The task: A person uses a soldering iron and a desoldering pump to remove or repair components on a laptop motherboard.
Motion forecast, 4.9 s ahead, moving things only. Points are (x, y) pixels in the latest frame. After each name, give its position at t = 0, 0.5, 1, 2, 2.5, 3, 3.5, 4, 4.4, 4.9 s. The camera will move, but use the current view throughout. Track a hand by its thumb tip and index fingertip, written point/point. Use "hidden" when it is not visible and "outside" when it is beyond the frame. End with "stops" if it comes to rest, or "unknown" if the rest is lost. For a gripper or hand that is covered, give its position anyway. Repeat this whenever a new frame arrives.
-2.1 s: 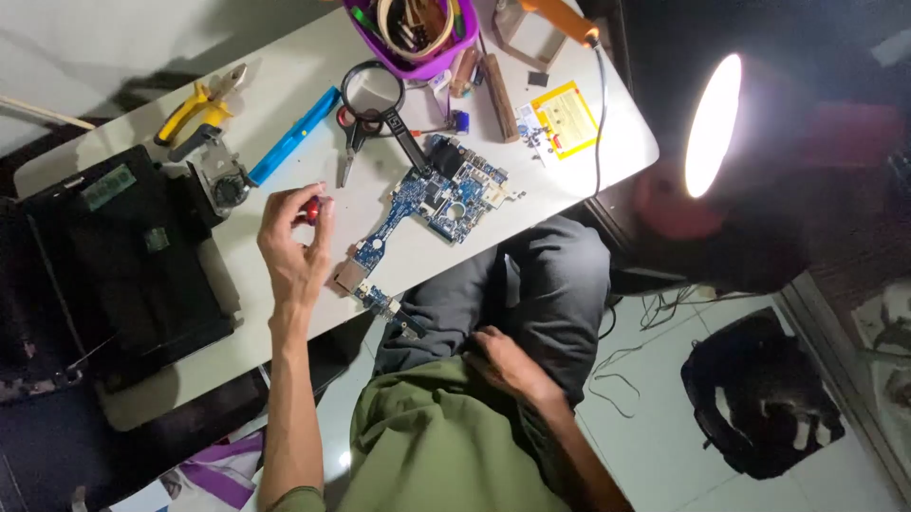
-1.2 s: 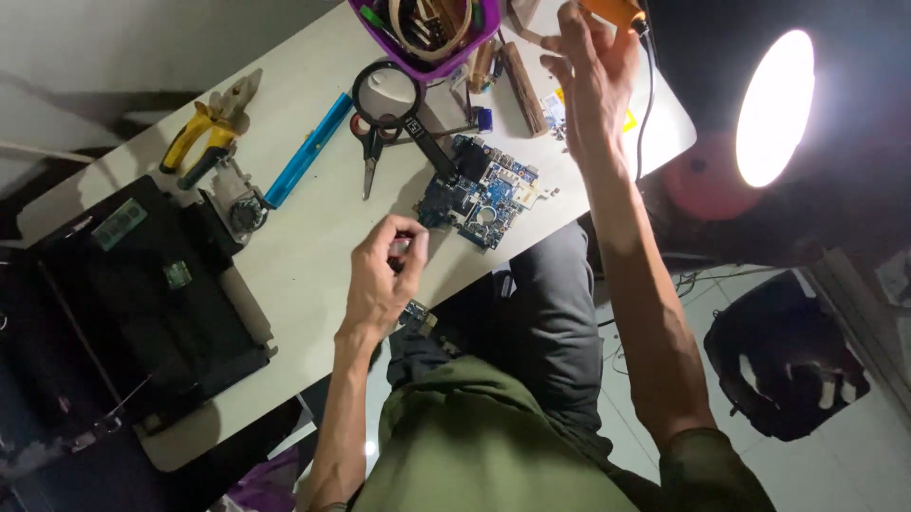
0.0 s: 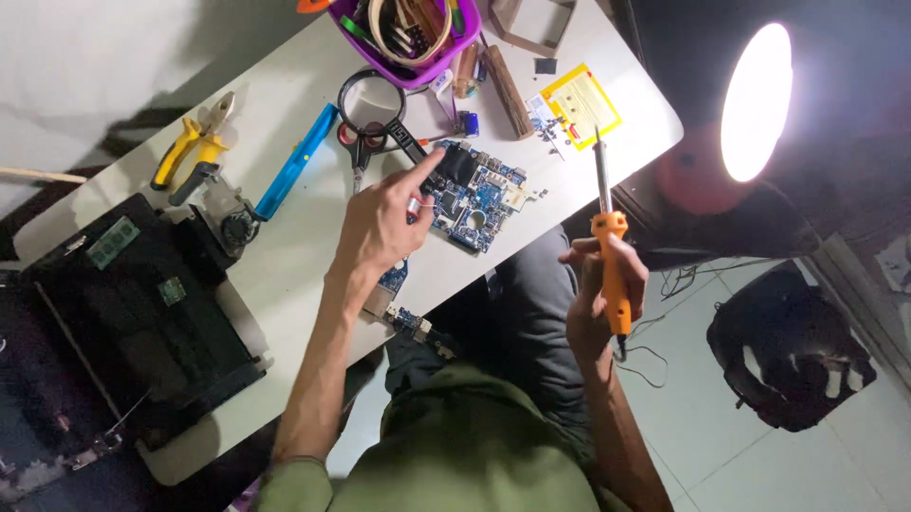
orange soldering iron: (611, 253) (623, 291) (625, 296) (619, 294) (569, 299) (585, 281) (594, 297) (594, 291) (589, 290) (586, 290)
small solder wire spool: (416, 208) (393, 207) (407, 241) (428, 246) (484, 298) (471, 280) (468, 247) stops
blue laptop motherboard: (463, 206) (463, 206) (455, 202) (480, 187) stops
left hand: (429, 199)/(442, 149) (400, 209)/(412, 179) (430, 227)/(408, 205) (461, 235)/(449, 230) (517, 291)/(511, 294) (506, 270)/(506, 280) (489, 234)/(485, 240) stops
right hand: (593, 253)/(615, 234) (602, 293)/(624, 275) (604, 298)/(628, 284) (597, 301)/(610, 282) (523, 300)/(543, 296) (549, 281)/(569, 282) (579, 295)/(598, 266) stops

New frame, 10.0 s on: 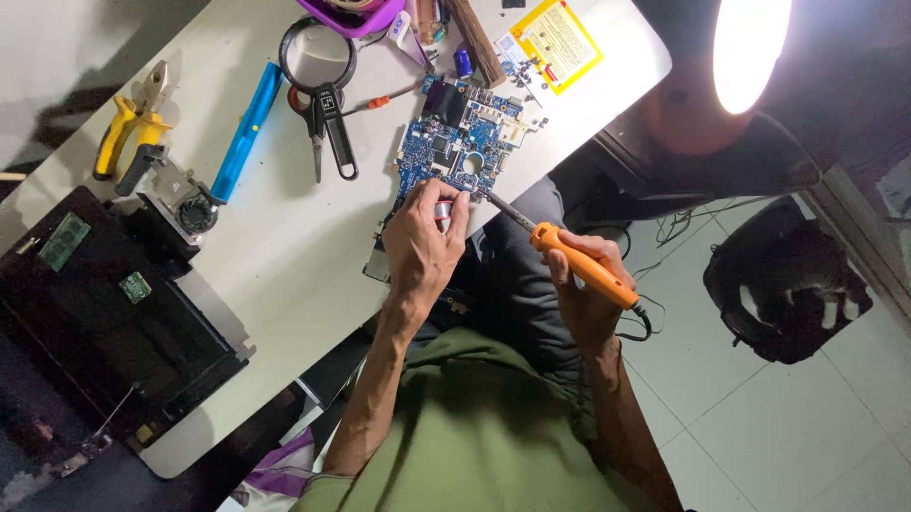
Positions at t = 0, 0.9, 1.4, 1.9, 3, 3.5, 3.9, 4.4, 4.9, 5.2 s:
orange soldering iron: (567, 253) (575, 257) (563, 252) (561, 249) (563, 249) (561, 249) (571, 250) (598, 259) (609, 263) (611, 267)
small solder wire spool: (443, 212) (438, 210) (438, 209) (440, 209) (441, 210) (440, 210) (439, 211) (353, 231) (289, 245) (285, 246)
left hand: (463, 194)/(460, 203) (459, 194)/(455, 201) (458, 193)/(452, 201) (461, 194)/(455, 202) (460, 192)/(455, 202) (462, 193)/(454, 202) (462, 193)/(456, 201) (366, 218)/(369, 207) (306, 249)/(279, 210) (312, 180)/(327, 143)
right hand: (553, 254)/(570, 229) (561, 257)/(582, 234) (552, 250)/(568, 229) (551, 249)/(566, 226) (551, 249)/(569, 225) (548, 249)/(567, 227) (555, 249)/(572, 227) (581, 258)/(602, 235) (582, 257)/(609, 242) (593, 265)/(614, 249)

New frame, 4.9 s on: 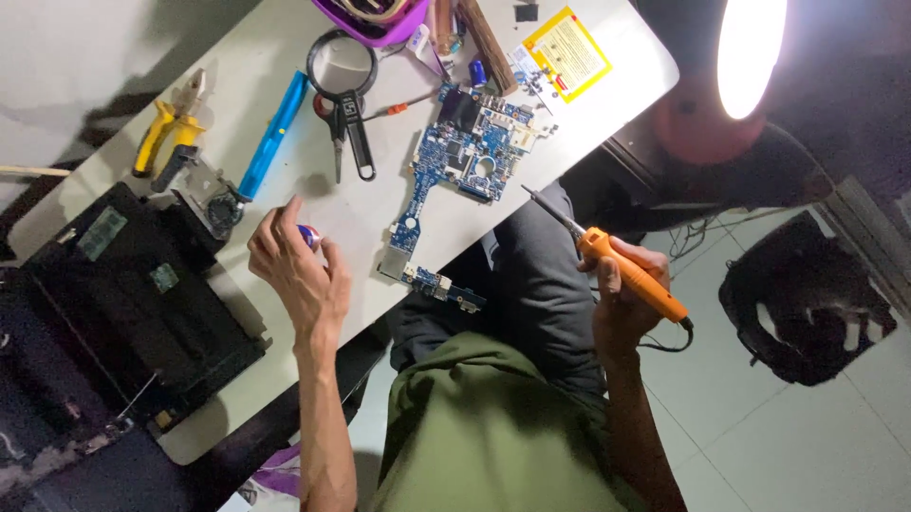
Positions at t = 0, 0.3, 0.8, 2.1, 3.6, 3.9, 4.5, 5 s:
orange soldering iron: (615, 262) (617, 266) (618, 266) (645, 270) (629, 270) (628, 270) (606, 260) (583, 249)
blue desoldering pump: (272, 135) (272, 135) (278, 123) (484, 202) (423, 203) (424, 193) (415, 121) (422, 107)
left hand: (323, 243)/(299, 204) (332, 178)/(346, 143) (286, 141)/(267, 125) (486, 213)/(512, 195) (367, 169)/(417, 225) (395, 170)/(424, 187) (418, 115)/(418, 96) (423, 104)/(420, 63)
right hand: (588, 255)/(615, 241) (600, 263)/(620, 249) (612, 267)/(623, 248) (629, 265)/(646, 255) (619, 268)/(635, 254) (614, 267)/(630, 253) (600, 257)/(605, 245) (574, 248)/(582, 235)

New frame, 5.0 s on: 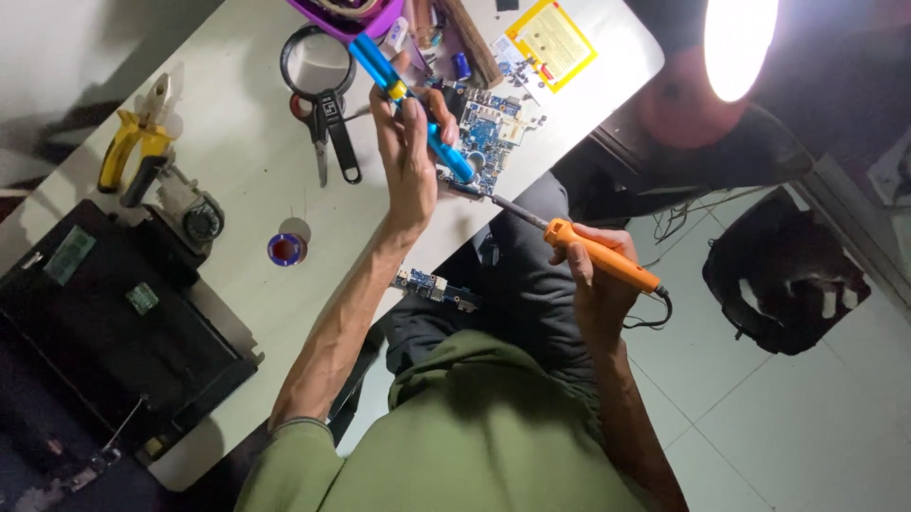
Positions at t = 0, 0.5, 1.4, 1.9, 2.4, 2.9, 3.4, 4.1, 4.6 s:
orange soldering iron: (584, 246) (574, 241) (571, 239) (570, 239) (572, 239) (572, 239) (570, 239) (599, 247) (611, 261)
blue desoldering pump: (411, 110) (404, 110) (406, 112) (404, 112) (401, 111) (404, 113) (404, 115) (392, 140) (404, 251)
left hand: (412, 106)/(406, 63) (407, 103)/(399, 64) (408, 105)/(400, 69) (406, 105)/(397, 65) (403, 108)/(392, 68) (405, 109)/(395, 68) (406, 111)/(398, 73) (369, 130)/(404, 135) (317, 230)/(394, 274)
right hand: (574, 246)/(581, 232) (565, 243)/(572, 226) (563, 241)/(569, 226) (562, 241)/(569, 225) (563, 239)/(570, 226) (562, 242)/(569, 227) (563, 239)/(569, 226) (592, 246)/(597, 233) (590, 260)/(605, 243)

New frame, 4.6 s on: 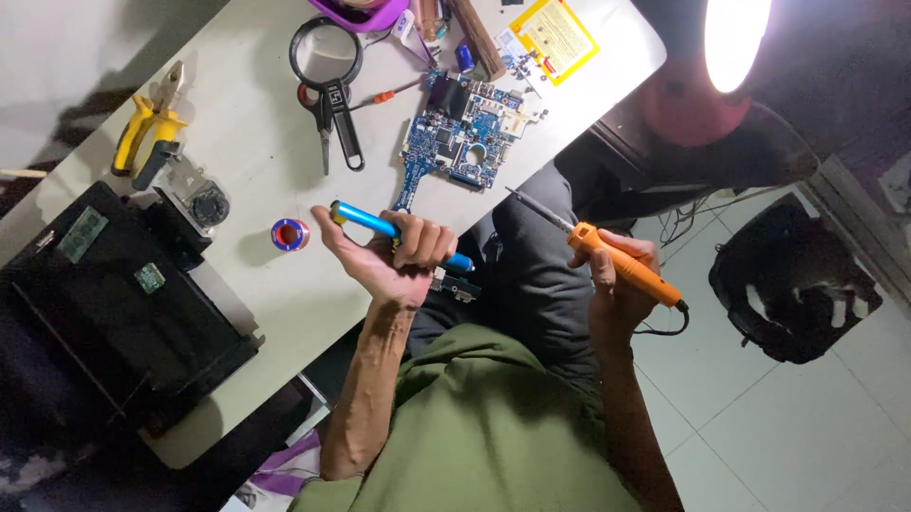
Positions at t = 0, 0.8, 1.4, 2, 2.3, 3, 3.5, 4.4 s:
orange soldering iron: (606, 253) (609, 250) (586, 236) (570, 229) stops
blue desoldering pump: (401, 236) (420, 185) (416, 89) (415, 97) stops
left hand: (317, 212)/(391, 258) (383, 170)/(412, 148) (422, 83)/(410, 35) (422, 93)/(408, 44) (419, 93)/(408, 49) (416, 92)/(403, 49) (418, 92)/(405, 46) (420, 95)/(417, 65)
right hand: (585, 251)/(602, 235) (599, 251)/(608, 225) (576, 235)/(581, 222) (559, 232)/(567, 216) stops

